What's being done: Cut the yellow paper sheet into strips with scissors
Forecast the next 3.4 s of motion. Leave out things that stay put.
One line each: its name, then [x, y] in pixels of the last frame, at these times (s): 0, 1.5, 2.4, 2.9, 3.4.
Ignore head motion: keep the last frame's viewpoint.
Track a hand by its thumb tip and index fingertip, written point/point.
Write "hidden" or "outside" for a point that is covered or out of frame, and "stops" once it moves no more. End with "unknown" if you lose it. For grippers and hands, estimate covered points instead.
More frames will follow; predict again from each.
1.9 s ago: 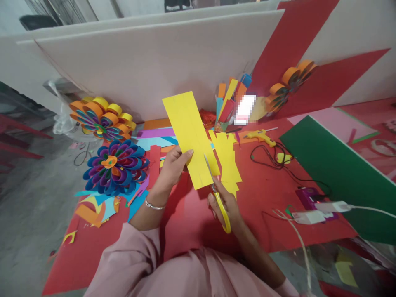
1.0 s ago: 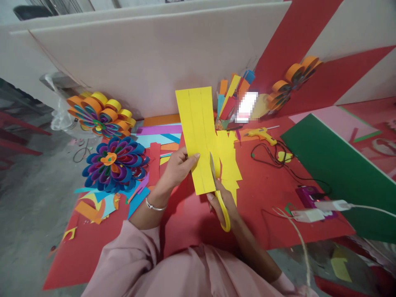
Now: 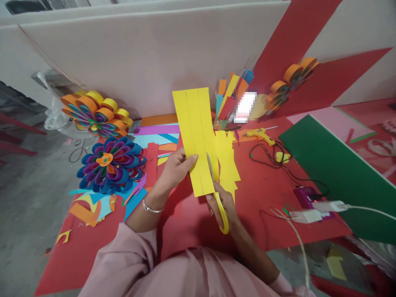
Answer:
yellow paper sheet: [197, 142] [200, 157] [200, 158] [200, 158] [206, 164]
left hand: [202, 156]/[199, 155] [200, 158]/[199, 156] [201, 159]/[200, 157] [203, 158]/[201, 157] [208, 163]/[205, 162]

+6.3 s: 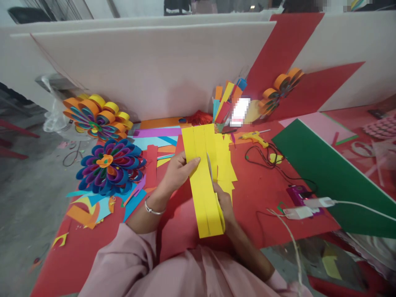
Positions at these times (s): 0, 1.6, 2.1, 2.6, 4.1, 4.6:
yellow paper sheet: [204, 180] [204, 191] [204, 191] [201, 198] [204, 206] [204, 207]
left hand: [202, 159]/[203, 158] [201, 157]/[201, 158] [201, 157]/[202, 157] [196, 154]/[196, 153] [203, 159]/[202, 160] [203, 159]/[203, 161]
right hand: [204, 195]/[199, 188] [201, 191]/[197, 182] [202, 194]/[199, 185] [199, 197]/[196, 190] [201, 186]/[199, 181] [202, 186]/[197, 177]

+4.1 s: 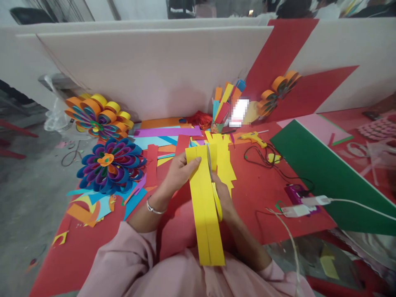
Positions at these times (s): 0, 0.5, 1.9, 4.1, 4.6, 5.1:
yellow paper sheet: [204, 204] [204, 205] [193, 198] stops
yellow-handled scissors: [213, 181] [212, 179] [237, 177] stops
left hand: [204, 157]/[202, 159] [204, 158]/[203, 159] [194, 174]/[190, 167] [159, 268]/[174, 240] [159, 270]/[175, 241] [202, 171]/[195, 161]
right hand: [202, 184]/[199, 179] [202, 184]/[197, 176] [237, 180]/[241, 174] unknown

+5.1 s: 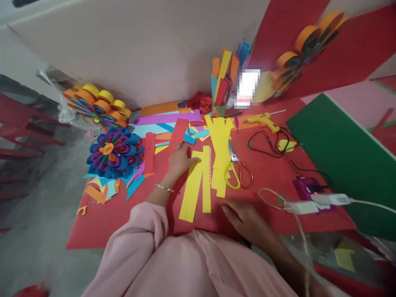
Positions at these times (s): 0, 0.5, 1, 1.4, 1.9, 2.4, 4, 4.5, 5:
yellow paper sheet: [192, 186] [192, 186] [192, 186] [194, 182] [200, 181] [204, 176] [200, 120] [213, 124] [181, 92]
yellow-handled scissors: [235, 166] [235, 166] [240, 162] [201, 172] [207, 163] [218, 165] hidden [219, 201] [213, 201]
left hand: [198, 159]/[191, 149] [194, 150]/[190, 153] [189, 147]/[188, 150] [184, 143]/[181, 150] [185, 146]/[189, 148] [188, 148]/[188, 147] [197, 152]/[189, 164] [194, 156]/[196, 156] [185, 150]/[185, 158]

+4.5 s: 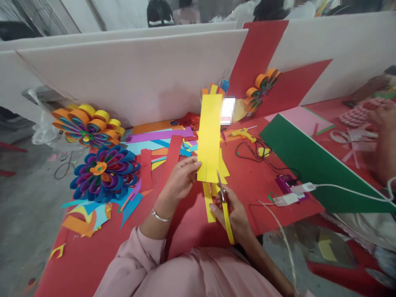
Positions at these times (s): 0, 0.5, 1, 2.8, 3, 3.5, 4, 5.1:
yellow paper sheet: [210, 138] [183, 113] [197, 138] [198, 132] stops
yellow-handled scissors: [225, 205] [220, 206] [218, 204] [214, 196] stops
left hand: [205, 163]/[204, 164] [197, 158]/[194, 167] [202, 161]/[197, 170] stops
right hand: [211, 204]/[217, 187] [211, 207]/[211, 191] [210, 204]/[202, 190] [206, 199]/[199, 185] stops

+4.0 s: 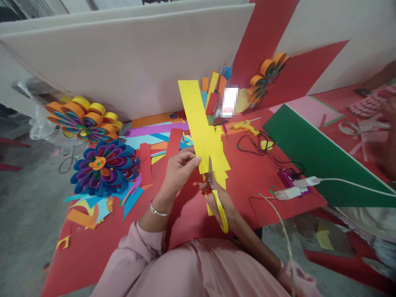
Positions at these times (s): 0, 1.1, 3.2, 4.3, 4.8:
right hand: [207, 193]/[200, 177] [207, 193]/[198, 178] [205, 193]/[203, 195] [204, 192]/[200, 189] [205, 192]/[198, 186]

